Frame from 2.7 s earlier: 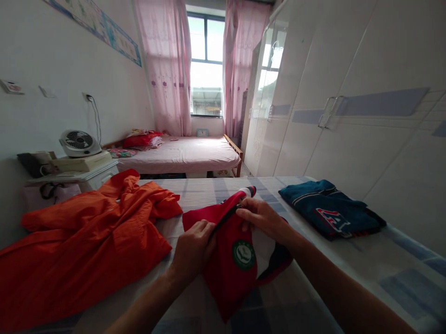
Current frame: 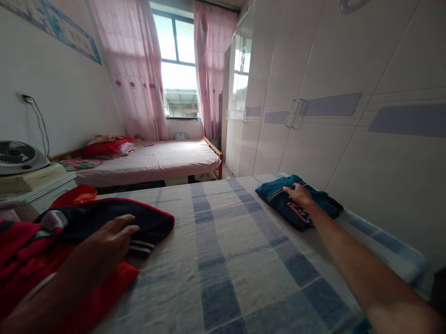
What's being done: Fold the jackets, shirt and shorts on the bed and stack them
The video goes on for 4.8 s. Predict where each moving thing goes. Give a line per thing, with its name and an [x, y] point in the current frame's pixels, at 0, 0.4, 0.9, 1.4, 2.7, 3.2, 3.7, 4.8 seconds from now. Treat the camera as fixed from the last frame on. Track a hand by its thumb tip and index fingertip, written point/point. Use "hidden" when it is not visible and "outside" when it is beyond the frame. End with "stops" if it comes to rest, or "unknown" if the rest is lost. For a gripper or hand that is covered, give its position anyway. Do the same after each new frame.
teal varsity jacket: [298, 201] [296, 200] [268, 171] [200, 239] hidden hidden hidden hidden
left hand: [134, 243]/[146, 236] [162, 266]/[170, 260] [160, 264]/[170, 255] [180, 255]/[182, 231] unknown
right hand: [283, 187]/[288, 186] [285, 192]/[290, 193] [266, 140]/[268, 143] [216, 222]/[220, 224] [252, 221]/[249, 222] [251, 223]/[247, 224] [251, 223]/[246, 224] [295, 192]/[305, 193]

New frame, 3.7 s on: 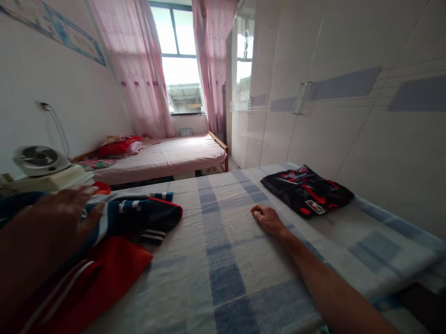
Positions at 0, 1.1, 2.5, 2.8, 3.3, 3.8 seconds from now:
black and red patterned hooded jacket: [307, 191] [304, 190] hidden [192, 251] [112, 257] [83, 259]
left hand: [125, 211]/[126, 193] [185, 243]/[190, 237] [202, 237]/[201, 218] [195, 218]/[198, 216] unknown
right hand: [257, 213]/[252, 213] [304, 182]/[316, 183] [229, 193]/[232, 190] [257, 181]/[257, 182] [270, 209]/[269, 207] [270, 210]/[268, 209]

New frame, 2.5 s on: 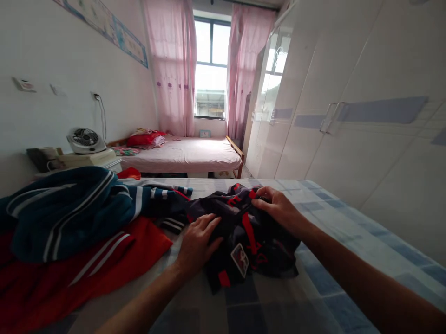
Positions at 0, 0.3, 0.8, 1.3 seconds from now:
black and red patterned hooded jacket: [247, 234] [256, 233] [192, 232] [132, 231]
left hand: [219, 235]/[220, 218] [215, 217]/[218, 215] unknown
right hand: [253, 199]/[255, 196] [280, 192]/[279, 193] [284, 223]/[283, 221] [285, 224]/[282, 223]

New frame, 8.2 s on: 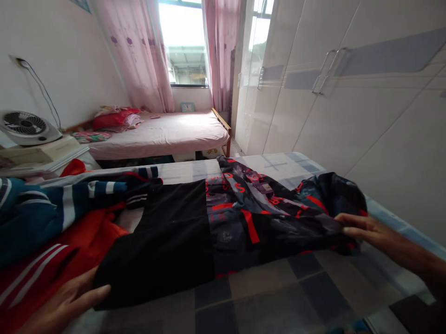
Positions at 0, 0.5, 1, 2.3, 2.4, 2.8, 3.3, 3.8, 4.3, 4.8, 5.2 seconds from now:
black and red patterned hooded jacket: [233, 223] [237, 238] [236, 241] [226, 219] [229, 221] [229, 221] [229, 221] [233, 220] [236, 214] [239, 219] [227, 219]
right hand: [336, 226]/[329, 229] [346, 245]/[340, 241] [343, 246]/[337, 243] [259, 161]/[261, 154] [252, 169]/[254, 157] [258, 217]/[254, 203] unknown

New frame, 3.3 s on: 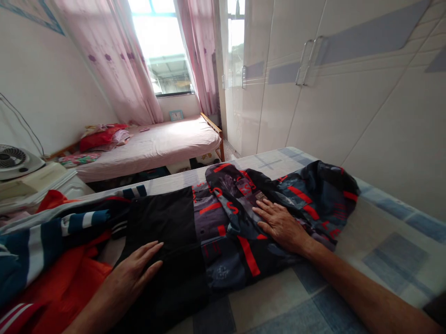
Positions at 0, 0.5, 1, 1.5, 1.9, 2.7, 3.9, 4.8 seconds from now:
black and red patterned hooded jacket: [230, 234] [232, 230] [235, 222] [237, 231] [224, 233] [221, 236] [222, 233] [220, 246]
left hand: [159, 258]/[165, 241] [223, 182]/[228, 176] [240, 179]/[241, 176] [190, 200]/[195, 197] [144, 251]/[152, 241] [118, 316]/[147, 295] [157, 203]/[155, 196] [120, 249]/[132, 244]

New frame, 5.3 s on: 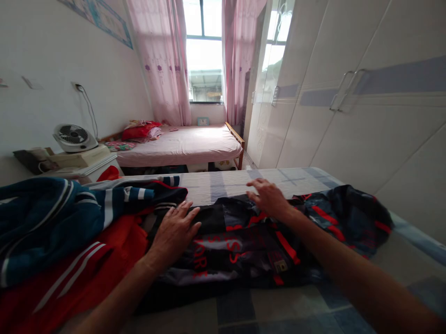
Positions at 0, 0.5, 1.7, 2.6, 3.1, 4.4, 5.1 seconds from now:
black and red patterned hooded jacket: [244, 246] [243, 239] [260, 239] [255, 243] [251, 242] [251, 240] [255, 239]
left hand: [195, 222]/[197, 210] [199, 230]/[192, 214] [232, 206]/[243, 199] [186, 220]/[195, 213] [176, 238]/[187, 225] [171, 237]/[180, 222] [180, 239]/[184, 229]
right hand: [250, 192]/[248, 187] [238, 187]/[237, 190] [300, 217]/[286, 208] [291, 199]/[291, 208] [281, 196]/[281, 203] [269, 246]/[260, 230] [269, 235]/[265, 234]

